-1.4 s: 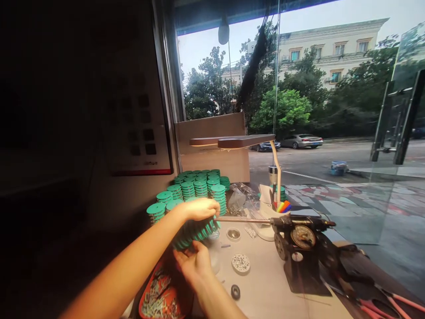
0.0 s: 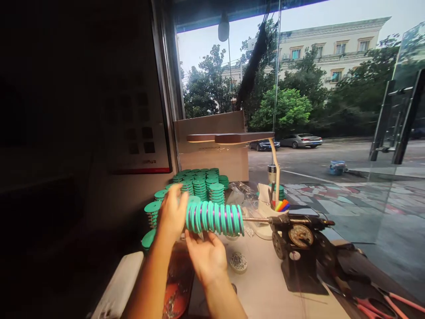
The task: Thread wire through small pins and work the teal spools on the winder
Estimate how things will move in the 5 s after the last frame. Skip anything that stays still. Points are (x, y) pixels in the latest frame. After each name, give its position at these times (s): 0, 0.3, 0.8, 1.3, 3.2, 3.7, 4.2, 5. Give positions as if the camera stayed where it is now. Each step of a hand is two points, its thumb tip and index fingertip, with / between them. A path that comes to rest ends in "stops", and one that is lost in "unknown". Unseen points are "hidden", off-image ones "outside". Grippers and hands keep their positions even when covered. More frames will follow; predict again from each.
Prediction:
row of teal spools with purple thread: (214, 218) (217, 220) (233, 222) (246, 221) stops
left hand: (197, 197)/(197, 191) (201, 228)/(191, 211) (219, 236)/(205, 215) (209, 225)/(205, 209) (239, 234)/(234, 211) (242, 230)/(239, 211) (252, 239)/(240, 210) (258, 233)/(245, 206)
right hand: (208, 228)/(205, 228) (206, 248)/(200, 240) (250, 216)/(245, 202) (274, 231)/(265, 207) (236, 223)/(239, 222) (242, 228)/(242, 219) (246, 230)/(242, 215) (249, 211)/(253, 220)

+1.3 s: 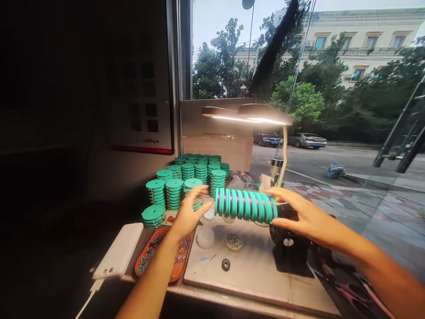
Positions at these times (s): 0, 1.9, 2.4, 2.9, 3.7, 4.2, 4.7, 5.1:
left hand: (209, 204)/(205, 189) (238, 215)/(235, 193) (242, 211)/(240, 195) (250, 220)/(241, 194) (257, 216)/(246, 191) (262, 218)/(251, 194) (269, 216)/(255, 189) (260, 217)/(256, 188)
right hand: (273, 216)/(266, 193) (236, 205)/(238, 205) (242, 209)/(242, 202) (246, 212)/(241, 199) (251, 194)/(252, 204) (256, 211)/(250, 197) (268, 188)/(258, 188) (273, 180)/(267, 187)

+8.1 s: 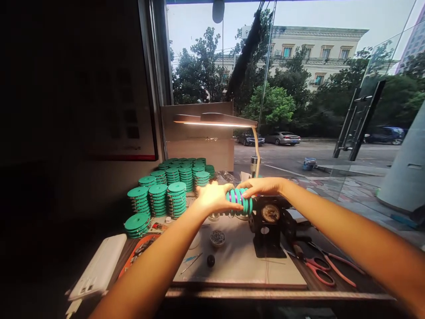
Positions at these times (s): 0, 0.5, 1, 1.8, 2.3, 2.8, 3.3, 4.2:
small black round nut: (211, 261) (211, 261) (211, 261) (200, 224) (195, 203) hidden hidden hidden
left hand: (249, 210)/(235, 191) (216, 164)/(219, 170) unknown
right hand: (244, 199)/(238, 199) (226, 196)/(219, 187) (197, 210)/(201, 200) (197, 212)/(201, 202) stops

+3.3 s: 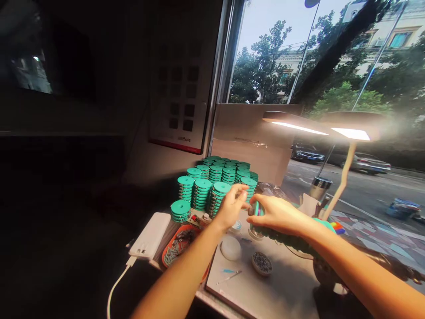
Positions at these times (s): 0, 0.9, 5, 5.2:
row of teal spools with purple thread: (291, 224) (290, 220) (284, 218) (282, 214)
left hand: (243, 187)/(245, 185) (251, 201)/(248, 216) (254, 194)/(255, 208) (255, 196)/(256, 208)
right hand: (249, 217)/(253, 208) (250, 216)/(250, 206) (273, 190)/(278, 205) (303, 192)/(289, 191)

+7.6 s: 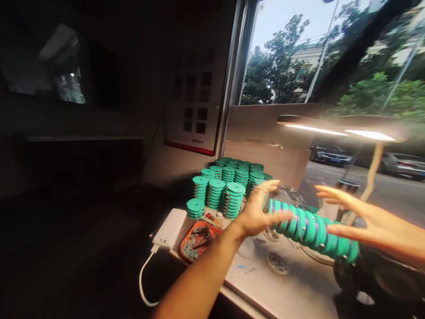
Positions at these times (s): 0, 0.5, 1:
row of teal spools with purple thread: (309, 229) (297, 226) (300, 213)
left hand: (291, 213)/(275, 185) (268, 202)/(272, 221) (270, 194)/(269, 209)
right hand: (323, 222)/(312, 190) (297, 235)/(296, 209) (297, 225)/(291, 196)

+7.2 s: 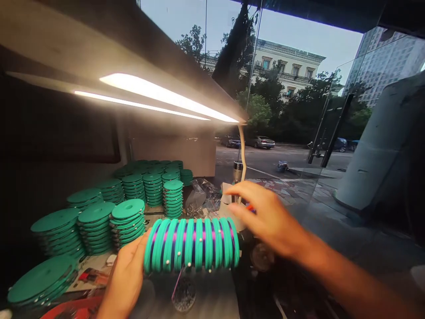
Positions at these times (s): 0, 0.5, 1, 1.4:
row of teal spools with purple thread: (191, 244) (188, 249) (196, 255) (194, 255)
left hand: (153, 233)/(162, 236) (158, 231)/(158, 252) (154, 239)/(155, 264) (153, 241)/(146, 272)
right hand: (230, 203)/(222, 196) (179, 289)/(172, 228) (189, 274)/(171, 234) (183, 295)/(169, 232)

